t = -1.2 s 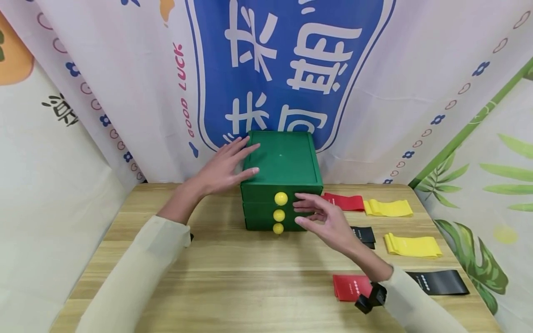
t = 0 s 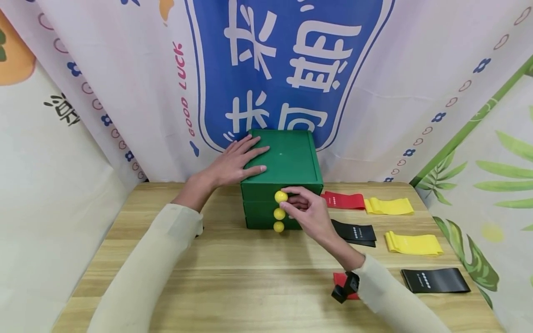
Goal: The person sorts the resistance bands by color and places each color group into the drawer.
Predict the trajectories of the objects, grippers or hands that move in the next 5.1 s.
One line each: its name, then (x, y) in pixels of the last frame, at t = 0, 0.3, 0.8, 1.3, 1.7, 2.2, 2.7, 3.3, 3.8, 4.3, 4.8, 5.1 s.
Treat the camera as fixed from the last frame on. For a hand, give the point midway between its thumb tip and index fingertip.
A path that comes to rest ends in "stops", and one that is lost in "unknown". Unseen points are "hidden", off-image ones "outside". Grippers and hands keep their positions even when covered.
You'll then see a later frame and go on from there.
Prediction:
green drawer with yellow knob: (281, 191) (281, 193) (281, 202) (281, 214) (282, 220) (282, 226) stops
right hand: (273, 199) (273, 200) (274, 212) (274, 227) (274, 235) (275, 242) (286, 255) (315, 265) (328, 276) (330, 286) (329, 282) (328, 282)

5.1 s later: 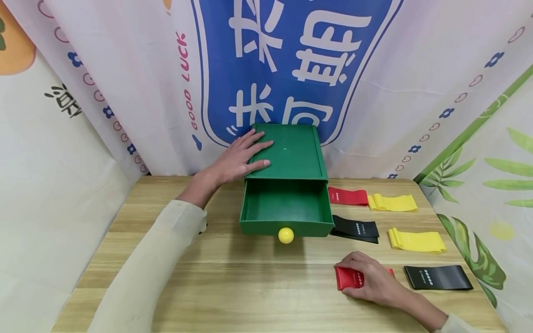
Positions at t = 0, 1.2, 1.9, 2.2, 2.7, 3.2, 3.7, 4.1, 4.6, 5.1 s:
red resistance band: (353, 278) (355, 280) (357, 279) (360, 269) (364, 257) (370, 240) (373, 225) (376, 210) (370, 190) (352, 176)
right hand: (330, 278) (330, 279) (332, 278) (337, 267) (345, 249) (354, 230) (360, 214) (364, 197) (360, 174) (342, 155)

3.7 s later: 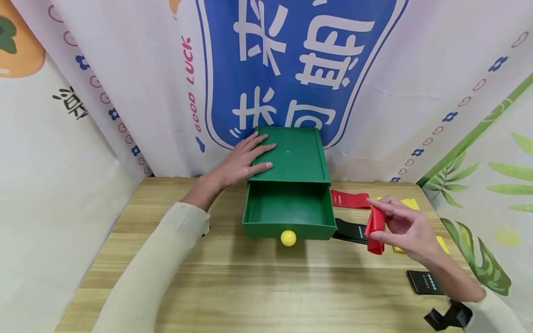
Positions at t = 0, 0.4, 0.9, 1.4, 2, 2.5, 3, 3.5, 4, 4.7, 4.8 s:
red resistance band: (376, 228) (379, 213) (373, 193) (354, 179) (321, 183) (305, 197) (299, 198) (288, 206) stops
right hand: (363, 217) (367, 200) (363, 176) (345, 158) (308, 165) (289, 187) (282, 192) (286, 191) (304, 178) (337, 170) (341, 171)

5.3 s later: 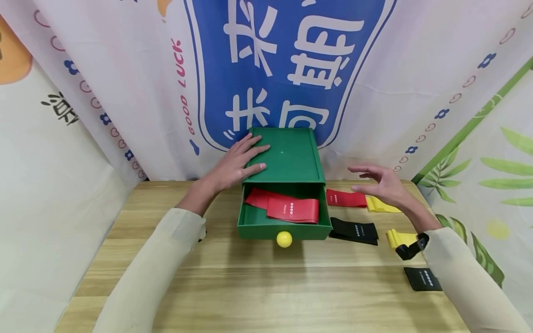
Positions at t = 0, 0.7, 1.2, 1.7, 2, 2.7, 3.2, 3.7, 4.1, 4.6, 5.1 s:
red resistance band: (346, 199) (346, 199) (346, 199) (345, 199) (344, 199) (345, 199) (347, 198) (352, 198) (353, 195) (355, 193) (354, 188)
right hand: (342, 179) (352, 189) (352, 196) (352, 198) (351, 198) (351, 195) (351, 189) (354, 184) (355, 180) (355, 175) (357, 168)

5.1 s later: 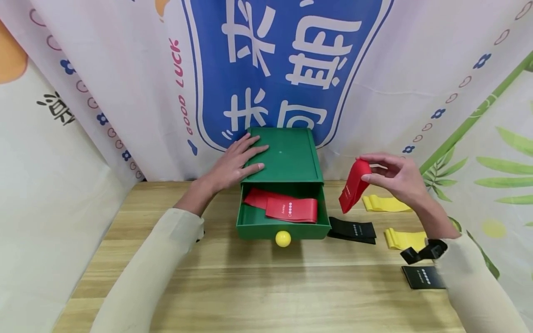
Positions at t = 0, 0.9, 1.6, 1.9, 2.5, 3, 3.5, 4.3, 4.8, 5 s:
red resistance band: (355, 185) (351, 169) (331, 171) (314, 182) (284, 191) (269, 191) (265, 186) (268, 195) (278, 204) (279, 206)
right hand: (354, 167) (355, 150) (333, 149) (316, 160) (281, 172) (265, 168) (259, 163) (261, 181) (275, 189) (279, 193)

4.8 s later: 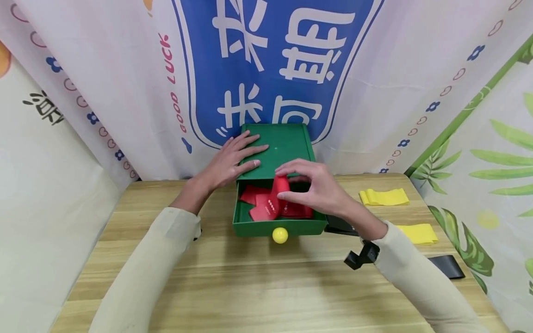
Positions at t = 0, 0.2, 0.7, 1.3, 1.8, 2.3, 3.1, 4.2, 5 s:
green drawer with yellow knob: (280, 225) (280, 225) (280, 225) (280, 225) (280, 225) (280, 225) (280, 225) (280, 220) (279, 209)
red resistance band: (273, 201) (276, 203) (280, 205) (287, 208) stops
right hand: (270, 187) (274, 190) (282, 194) (293, 198) (294, 213) (286, 234) (277, 243) (273, 234) (273, 221)

